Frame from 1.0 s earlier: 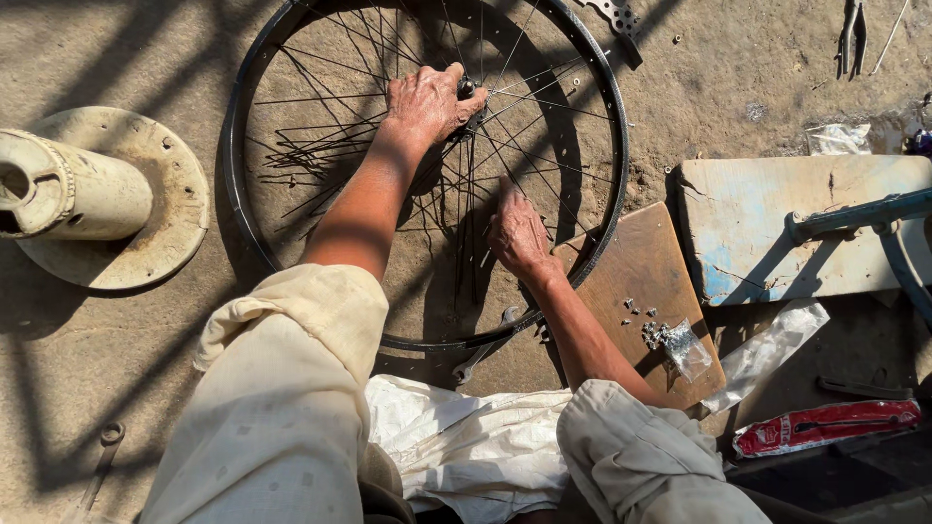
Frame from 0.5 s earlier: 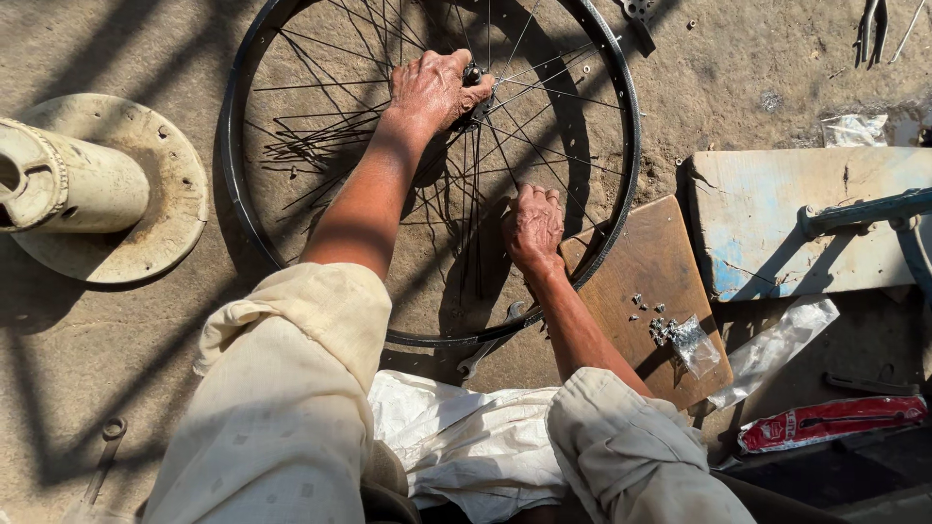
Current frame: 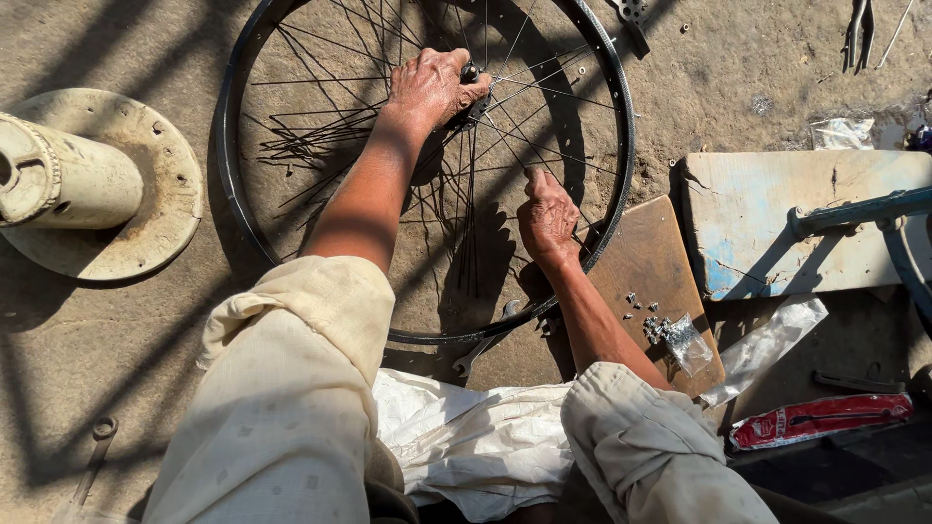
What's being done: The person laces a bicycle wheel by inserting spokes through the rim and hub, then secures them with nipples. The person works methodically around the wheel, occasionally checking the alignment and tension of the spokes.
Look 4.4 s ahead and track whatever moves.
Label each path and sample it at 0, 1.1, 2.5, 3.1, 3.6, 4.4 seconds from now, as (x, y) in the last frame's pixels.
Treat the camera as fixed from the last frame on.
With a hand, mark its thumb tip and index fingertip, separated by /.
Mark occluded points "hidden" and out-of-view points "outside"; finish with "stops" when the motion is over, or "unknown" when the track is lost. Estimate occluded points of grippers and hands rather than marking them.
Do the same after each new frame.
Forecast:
left hand: (489, 81)/(464, 66) (478, 85)/(456, 77) (474, 73)/(447, 72) (475, 72)/(454, 59) (471, 86)/(452, 67) (476, 107)/(450, 109)
right hand: (536, 203)/(526, 176) (544, 185)/(537, 140) (717, 340)/(711, 340) (719, 344)/(717, 343) (749, 297)/(736, 280) (629, 156)/(643, 154)

